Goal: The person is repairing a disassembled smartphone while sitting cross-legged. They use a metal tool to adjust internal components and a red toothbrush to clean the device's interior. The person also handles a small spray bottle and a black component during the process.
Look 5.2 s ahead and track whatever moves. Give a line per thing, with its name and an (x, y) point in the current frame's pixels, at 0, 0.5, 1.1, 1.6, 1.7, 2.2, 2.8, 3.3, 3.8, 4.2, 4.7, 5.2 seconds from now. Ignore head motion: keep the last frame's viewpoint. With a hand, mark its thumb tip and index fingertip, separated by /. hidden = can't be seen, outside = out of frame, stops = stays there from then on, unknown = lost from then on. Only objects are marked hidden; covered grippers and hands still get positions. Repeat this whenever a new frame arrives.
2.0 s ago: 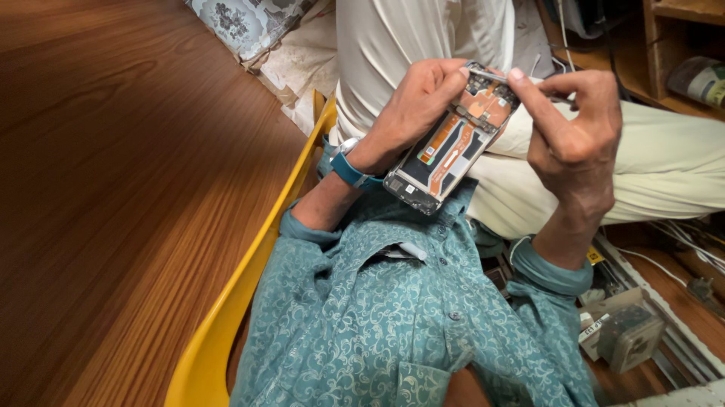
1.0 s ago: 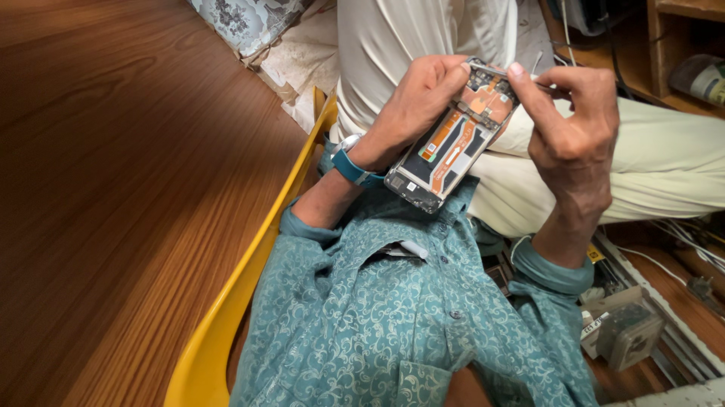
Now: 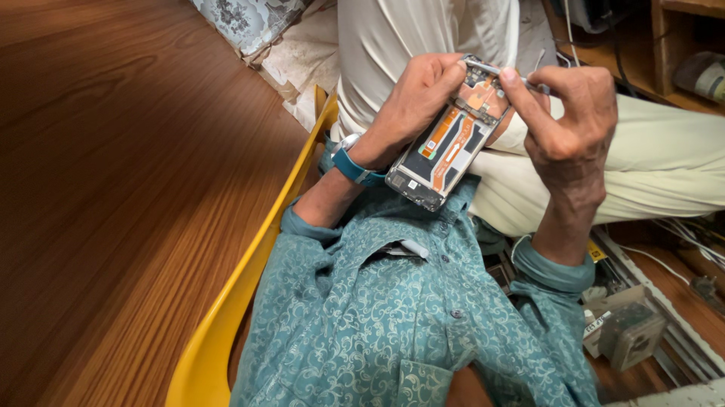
disassembled smartphone: (452, 133) (450, 134) (451, 133) (466, 117) (465, 117) (467, 113) (467, 117) (463, 127) (464, 134) (462, 132) (457, 124) (456, 122)
thin metal tool: (510, 76) (505, 77) (506, 74) (526, 81) (524, 86) (515, 90) (521, 82) (525, 72) (529, 66) (526, 62) (519, 61) (518, 58)
left hand: (465, 65)/(478, 89) (464, 62)/(483, 82) (465, 61)/(485, 82) (463, 61)/(498, 35) (470, 69)/(498, 33) (474, 70)/(496, 35) (477, 72)/(497, 47) (471, 82)/(499, 57) (474, 86)/(498, 70) (474, 84)/(494, 68) (469, 80)/(485, 61) (466, 76)/(484, 57)
right hand: (532, 94)/(506, 75) (527, 92)/(501, 75) (531, 92)/(508, 71) (540, 103)/(533, 77) (538, 107)/(530, 82) (530, 108)/(520, 84) (538, 97)/(529, 70) (549, 89)/(531, 70) (560, 81)/(538, 63) (554, 78)/(535, 60) (539, 74)/(525, 58) (536, 70)/(520, 52)

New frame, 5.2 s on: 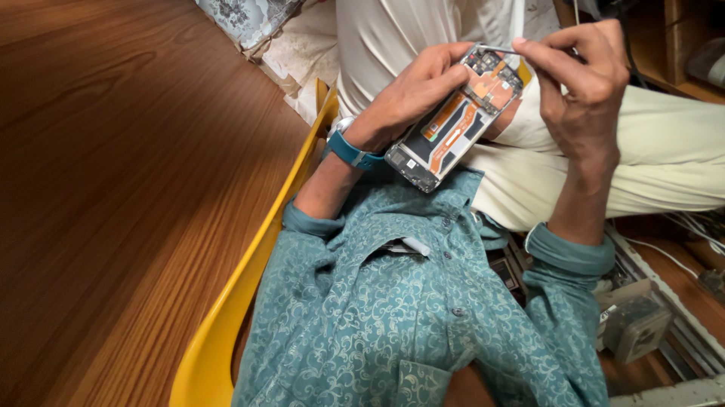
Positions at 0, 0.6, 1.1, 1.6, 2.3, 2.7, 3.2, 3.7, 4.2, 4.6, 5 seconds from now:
disassembled smartphone: (455, 119) (454, 118) (455, 115) (455, 115) (454, 114) (454, 113) (456, 112) (460, 113) (473, 112) stops
thin metal tool: (518, 52) (515, 52) (514, 56) (513, 52) (513, 55) (513, 50) (519, 54) (527, 61) (509, 72) (502, 71) (501, 72)
left hand: (465, 72)/(484, 51) (467, 72)/(490, 59) (467, 69)/(489, 52) (466, 68)/(486, 54) (466, 67)/(487, 58) (465, 66)/(485, 49) (469, 65)/(494, 54) (468, 44)/(486, 68) (464, 48)/(497, 35) (466, 54)/(496, 23) (467, 56)/(496, 33)
right hand: (537, 65)/(520, 47) (541, 71)/(517, 50) (534, 75)/(518, 53) (535, 73)/(516, 53) (538, 72)/(518, 51) (534, 68)/(512, 48) (532, 60)/(527, 47) (540, 70)/(539, 53) (525, 85)/(516, 62) (520, 88)/(508, 66) (520, 88)/(509, 69)

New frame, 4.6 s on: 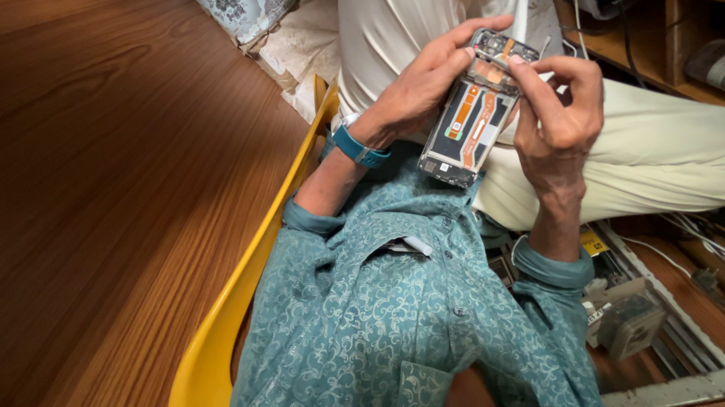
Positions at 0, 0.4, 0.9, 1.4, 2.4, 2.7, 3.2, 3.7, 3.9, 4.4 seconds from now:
thin metal tool: (511, 69) (510, 70) (508, 71) (511, 71) (510, 66) (538, 75) (521, 75) stops
left hand: (475, 51)/(507, 20) (476, 53)/(506, 30) (476, 52)/(503, 28) (476, 51)/(503, 23) (475, 49)/(502, 22) (474, 47)/(504, 20) (477, 51)/(508, 17) (489, 59)/(511, 29) stops
right hand: (529, 87)/(518, 65) (529, 87)/(518, 67) (526, 90)/(516, 68) (528, 91)/(516, 70) (531, 89)/(518, 65) (551, 100)/(544, 70) (538, 95)/(528, 68) (536, 96)/(526, 71) (533, 95)/(522, 69) (532, 97)/(520, 73)

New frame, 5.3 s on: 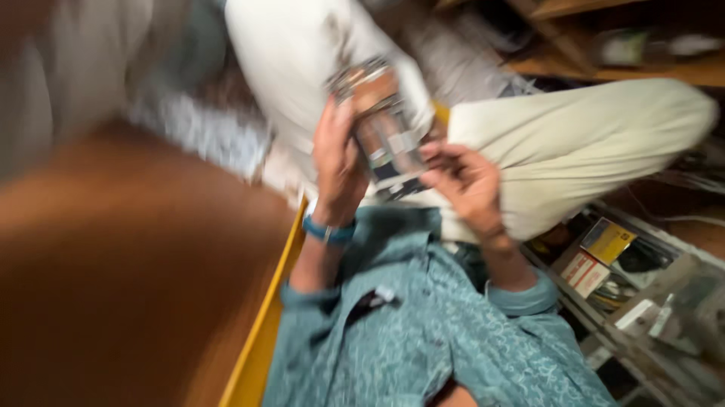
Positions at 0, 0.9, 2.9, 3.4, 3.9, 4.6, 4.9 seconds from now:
disassembled smartphone: (382, 128) (657, 238) (478, 90) (477, 89) (454, 91) (443, 77) (440, 72)
red toothbrush: hidden hidden hidden hidden hidden (467, 151) (480, 137)
left hand: (349, 105)/(358, 77) (607, 153)/(707, 195) (423, 35)/(520, 38) (418, 43)/(523, 16) (387, 62)/(492, 64) (391, 63)/(457, 48) (391, 57)/(464, 49)
right hand: (426, 176)/(430, 147) (572, 152)/(665, 172) unknown

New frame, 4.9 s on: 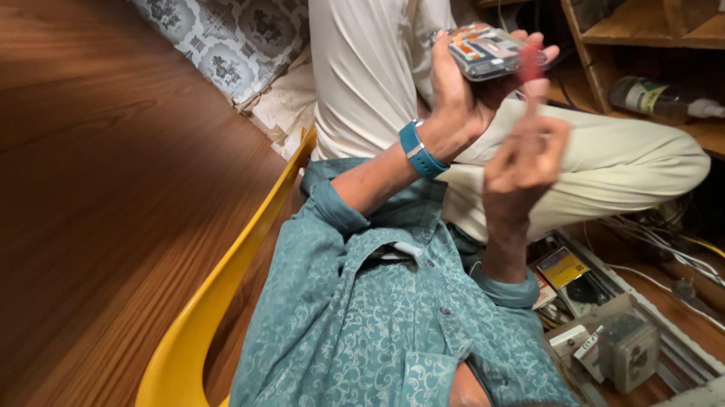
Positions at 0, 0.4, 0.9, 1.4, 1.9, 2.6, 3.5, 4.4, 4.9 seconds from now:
disassembled smartphone: (485, 52) (486, 52) (486, 54) (483, 58) (500, 62) (505, 85) (500, 84) (490, 92) (525, 108)
red toothbrush: (531, 104) (599, 80) (532, 99) (546, 95) (692, 90) (549, 135) (549, 137) (571, 137) (691, 100)
left hand: (440, 30)/(513, 32) (437, 28)/(505, 30) (436, 29)/(509, 31) (437, 32)/(507, 33) (449, 25)/(537, 38) (460, 26)/(512, 12) (497, 46)/(520, 12) (499, 48)/(520, 27) (531, 97)/(541, 63)
right hand: (524, 129)/(538, 85) (565, 117)/(584, 75) (529, 127)/(541, 88) (538, 128)/(547, 86) (629, 110)/(634, 89) (513, 141)/(518, 128) (511, 145)/(521, 126) (553, 147)/(570, 131) (682, 124)/(718, 74)

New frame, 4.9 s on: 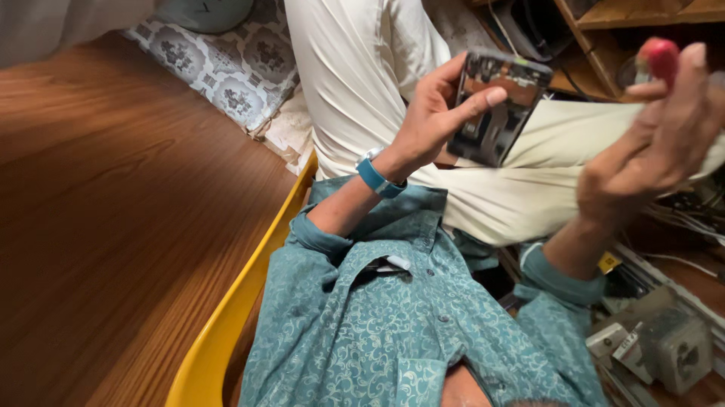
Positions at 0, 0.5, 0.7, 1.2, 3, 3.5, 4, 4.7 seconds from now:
disassembled smartphone: (498, 109) (496, 93) (496, 85) (490, 91) (411, 129) (428, 100) (474, 91) (497, 89)
red toothbrush: (663, 81) (558, 96) (618, 95) (526, 123) hidden hidden hidden hidden
left hand: (501, 97)/(507, 63) (491, 102)/(508, 67) (487, 102)/(500, 66) (428, 50)/(473, 3) (355, 81)/(431, 54) (377, 45)/(453, 19) (436, 20)/(518, 13) (451, 52)/(517, 12)
right hand: (660, 105)/(684, 53) (547, 124)/(553, 85) (591, 110)/(630, 70) (501, 129)/(502, 109) unknown

